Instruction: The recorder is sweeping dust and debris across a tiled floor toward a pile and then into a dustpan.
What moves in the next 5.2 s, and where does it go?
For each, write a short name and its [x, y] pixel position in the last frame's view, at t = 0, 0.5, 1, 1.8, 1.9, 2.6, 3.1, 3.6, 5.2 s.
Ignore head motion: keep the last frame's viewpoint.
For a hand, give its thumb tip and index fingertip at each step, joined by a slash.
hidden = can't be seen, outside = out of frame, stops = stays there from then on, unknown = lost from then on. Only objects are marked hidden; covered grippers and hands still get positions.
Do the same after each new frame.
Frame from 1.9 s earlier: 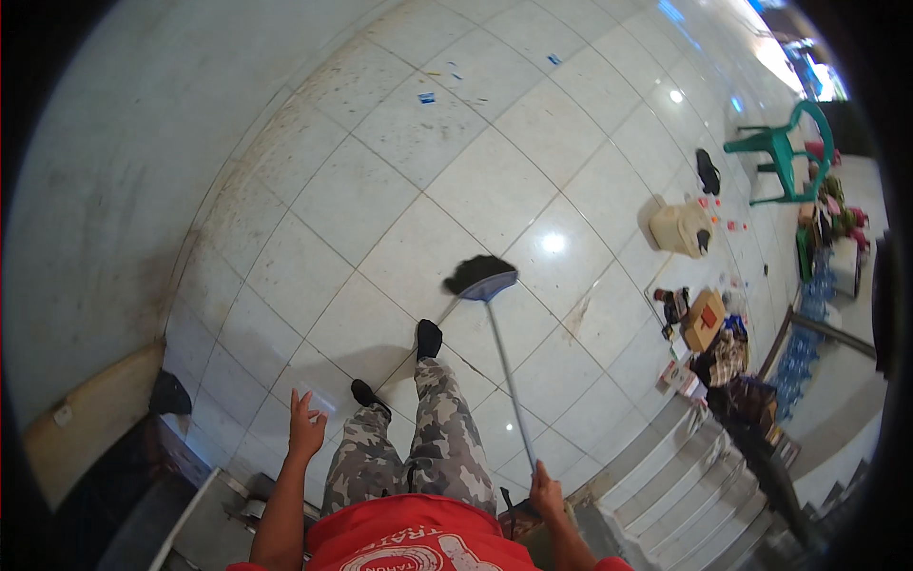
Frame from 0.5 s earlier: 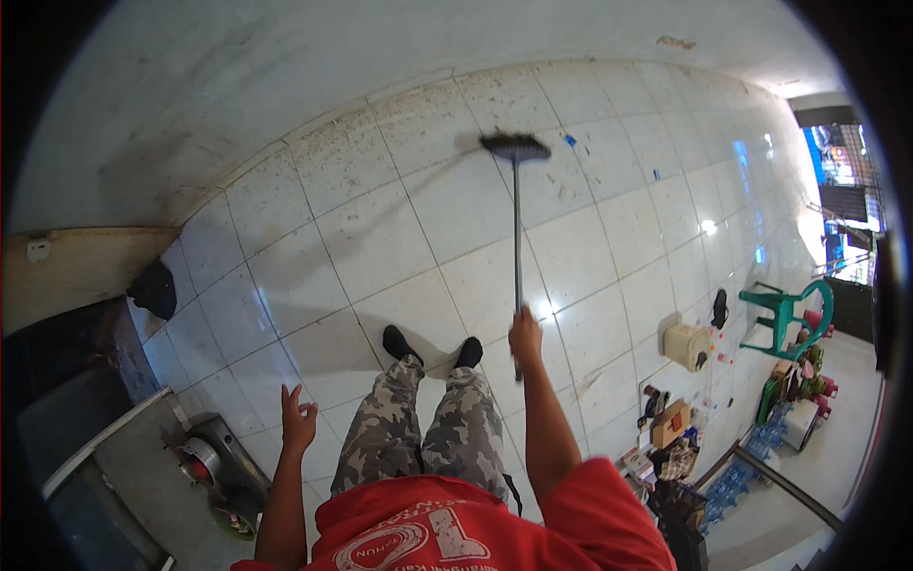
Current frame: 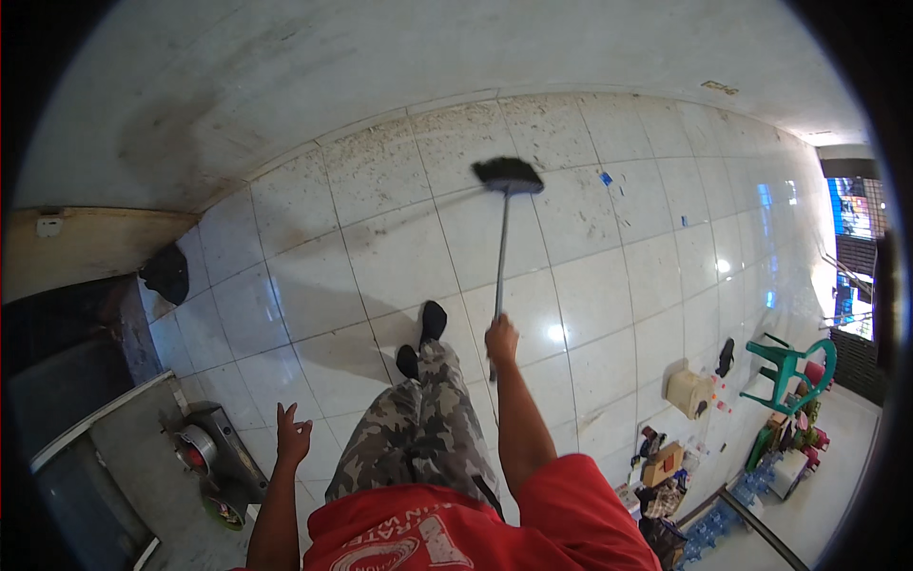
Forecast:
broom with gray handle: [501, 271] [469, 297] [353, 302] [355, 264] [337, 287] [340, 184] [219, 299] [255, 179] [199, 276]
blue broom head with black bristles: [508, 176] [404, 190] [286, 295] [306, 229] [287, 262] [286, 164] [199, 312] [212, 176] [168, 259]
left hand: [308, 425]/[295, 405] [417, 372]/[415, 334] [384, 314]/[384, 306] [409, 269]/[396, 271] [374, 287]/[364, 293] [402, 186]/[395, 192] [255, 297]/[254, 292] [322, 175]/[319, 181] [234, 276]/[229, 280]
right hand: [495, 325]/[499, 322] [523, 397]/[525, 372] [419, 285]/[407, 285] [426, 323]/[449, 329] [386, 328]/[405, 324] [312, 194]/[315, 212] [222, 273]/[221, 281] [208, 177]/[212, 195] [207, 295]/[217, 299]

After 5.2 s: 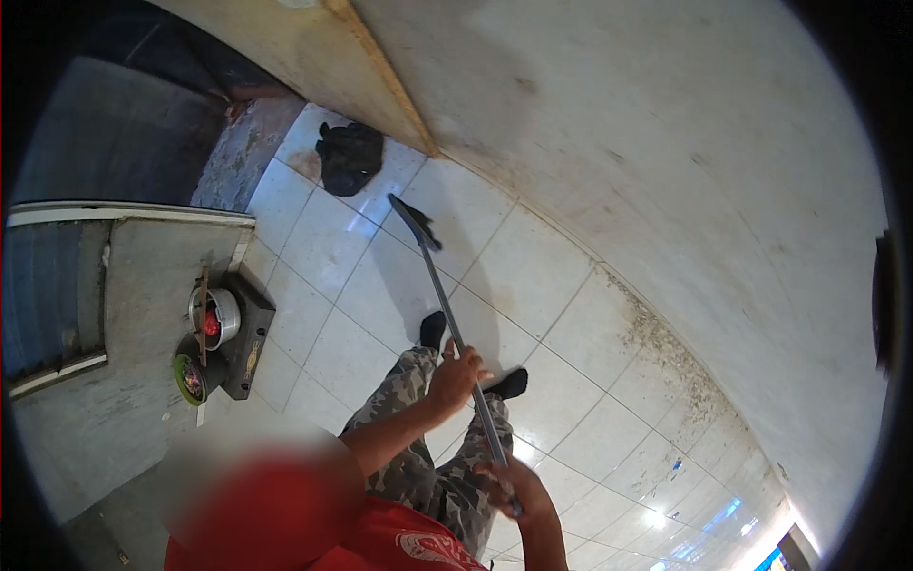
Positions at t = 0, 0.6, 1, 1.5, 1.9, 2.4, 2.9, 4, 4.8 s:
broom with gray handle: [459, 343] [458, 274] [441, 287] [409, 250] [416, 245] [426, 269] [394, 287] [423, 264] [391, 250]
blue broom head with black bristles: [415, 223] [442, 174] [415, 179] [410, 152] [418, 155] [343, 187] [343, 187] [346, 179] [211, 158]
left hand: [486, 375]/[477, 371] [467, 316]/[470, 284] [461, 350]/[459, 325] [421, 290]/[418, 280] [423, 286]/[424, 274] [442, 306]/[438, 286] [387, 269]/[399, 272] [361, 202]/[370, 199] [281, 150]/[291, 143]
right hand: [501, 466]/[488, 447] [454, 364]/[455, 352] [458, 427]/[464, 406] [404, 357]/[411, 339] [397, 349]/[407, 335] [423, 355]/[435, 335] [472, 402]/[472, 387] [456, 356]/[461, 339] [532, 432]/[533, 396]

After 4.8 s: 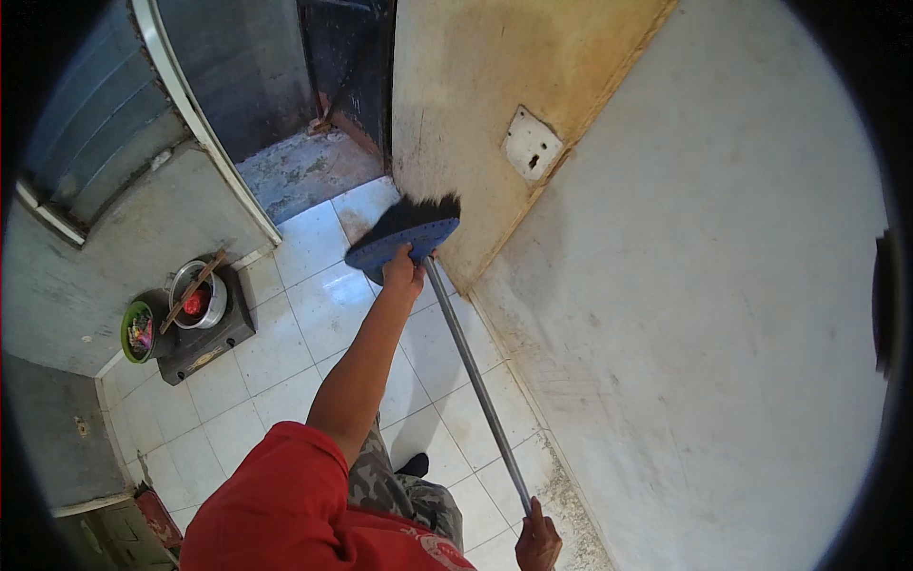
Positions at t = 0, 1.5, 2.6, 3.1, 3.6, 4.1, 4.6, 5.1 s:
broom with gray handle: [479, 385] [437, 320] [418, 362] [550, 513] [511, 459] [550, 556] [516, 548] [536, 565]
blue broom head with black bristles: [404, 237] [406, 78] [401, 281] [543, 435] [544, 406] [584, 504] [603, 515] [600, 537]
left hand: [403, 243]/[410, 242] [408, 104]/[422, 106] [269, 368]/[267, 367] [306, 356]/[305, 349] [374, 378]/[366, 359] [392, 395]/[384, 372] [459, 486]/[462, 459] outside/[526, 552]
right hand: [526, 521]/[538, 499] [471, 517]/[452, 531] [444, 428]/[446, 406] outside/[557, 566] [509, 522]/[514, 506] outside outside outside

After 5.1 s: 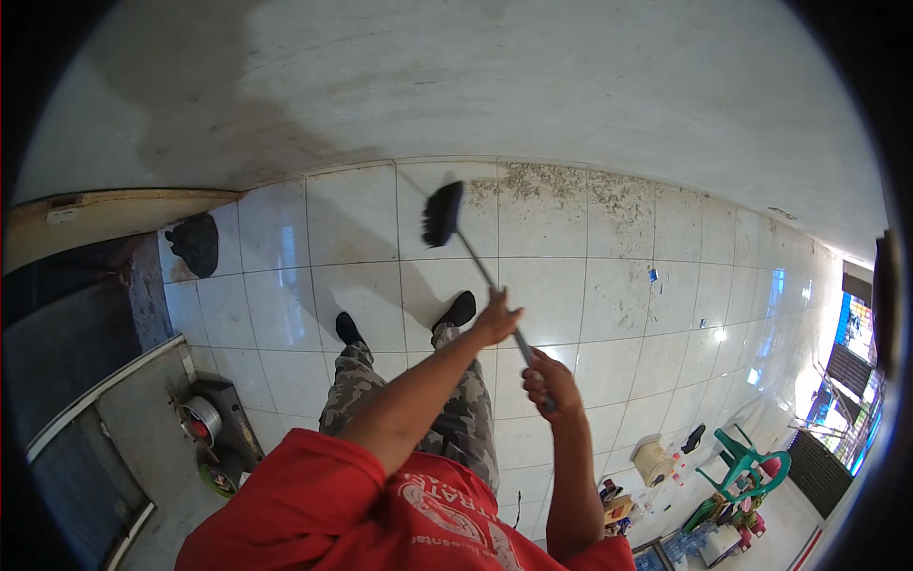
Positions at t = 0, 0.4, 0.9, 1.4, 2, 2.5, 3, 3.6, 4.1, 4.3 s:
broom with gray handle: [498, 297] [571, 302] [479, 269] [648, 283] [473, 323] [462, 213] [513, 266] [584, 253] [491, 326] [562, 304]
blue broom head with black bristles: [444, 214] [581, 190] [446, 186] [689, 205] [544, 224] [550, 183] [614, 224] [655, 237] [582, 266] [637, 257]
left hand: [516, 308]/[495, 284] [533, 305]/[525, 280] [387, 279]/[381, 263] [371, 238]/[369, 221] [387, 191]/[394, 175] [352, 170]/[361, 159] [360, 175]/[372, 162] [390, 165]/[404, 149] [402, 167]/[419, 141] [476, 214]/[503, 180]
right hand: [529, 357]/[523, 346] [561, 383]/[563, 364] [512, 328]/[516, 336] [618, 340]/[610, 347] [418, 401]/[419, 393] [381, 239]/[384, 239] [436, 301]/[424, 298] [534, 265]/[524, 261] [426, 377]/[431, 373] [501, 347]/[498, 346]

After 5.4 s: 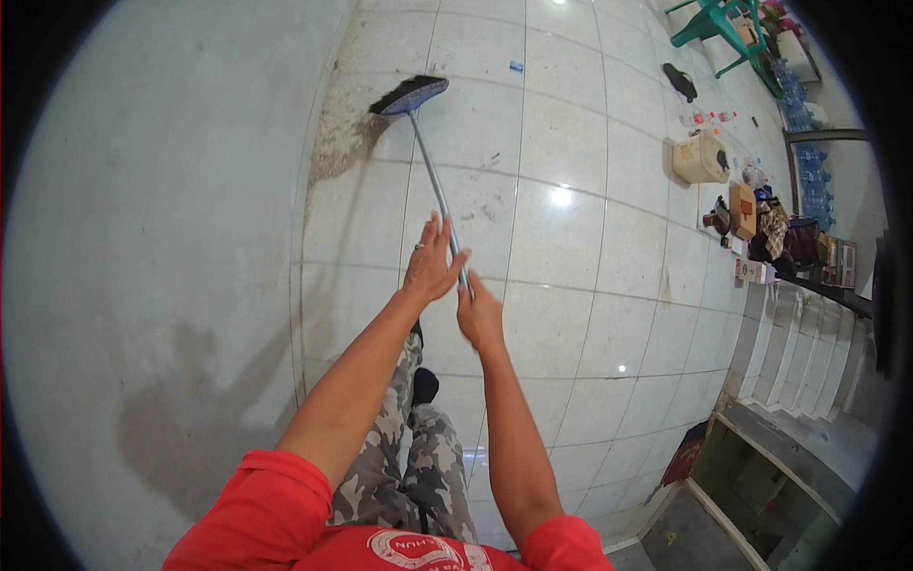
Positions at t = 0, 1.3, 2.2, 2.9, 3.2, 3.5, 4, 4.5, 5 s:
broom with gray handle: [441, 203] [590, 320] [633, 207] [635, 125] [610, 86] [587, 31] [646, 92] [694, 68] [687, 68]
blue broom head with black bristles: [408, 97] [552, 213] [569, 120] [562, 51] [548, 23] outside [591, 29] outside [644, 7]
left hand: [460, 264]/[440, 232] [440, 280]/[415, 245] [446, 226]/[409, 200] [542, 155]/[506, 131] [568, 139]/[531, 115] [544, 123]/[509, 100] [518, 156]/[487, 136] [590, 66]/[565, 48] [585, 53]/[559, 37]
right hand: [459, 298]/[461, 284] [617, 410]/[620, 395] [683, 280]/[680, 268] [704, 190]/[697, 179] [665, 140]/[659, 131] [640, 86]/[635, 82] [698, 145]/[695, 143] [740, 123]/[736, 112] [728, 117]/[723, 107]

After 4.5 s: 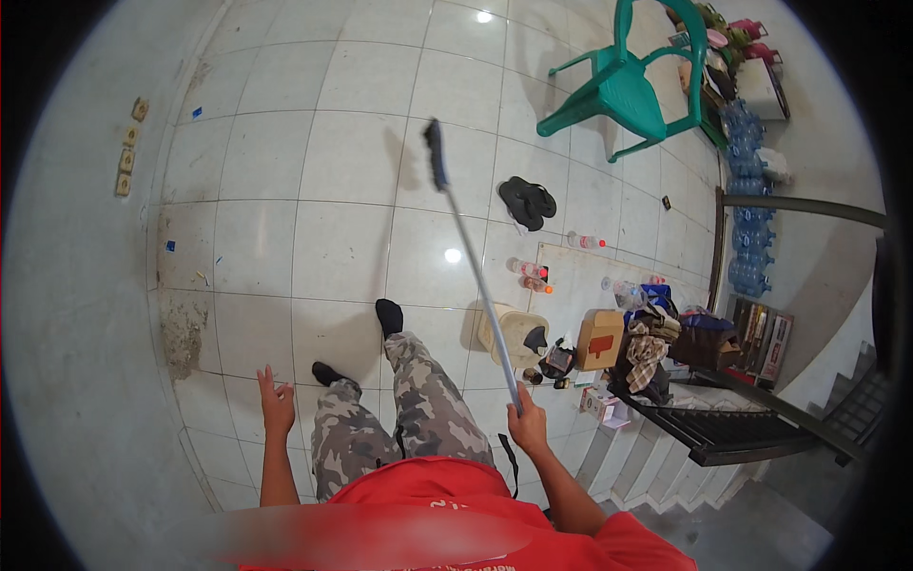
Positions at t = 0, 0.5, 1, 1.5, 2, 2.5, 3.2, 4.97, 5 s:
broom with gray handle: [484, 293] [477, 288] [396, 257] [366, 277] [260, 259] [231, 194] [198, 393] [182, 201] [184, 214]
blue broom head with black bristles: [435, 154] [439, 168] [356, 166] [331, 210] [199, 197] [179, 161] [162, 413] [127, 227] [128, 243]
left hand: [285, 388]/[263, 367] [281, 370]/[259, 349] [310, 322]/[287, 287] [399, 311]/[393, 301] [302, 292]/[295, 274] [232, 277]/[211, 256] [218, 370]/[204, 381] [229, 208]/[200, 201] [229, 227]/[201, 220]
right hand: [509, 403]/[518, 377] [501, 383]/[510, 357] [409, 315]/[415, 298] [373, 351]/[374, 335] [295, 318]/[291, 313] [265, 231]/[269, 230] [214, 376]/[212, 371] [231, 190]/[217, 179] [232, 199]/[219, 189]

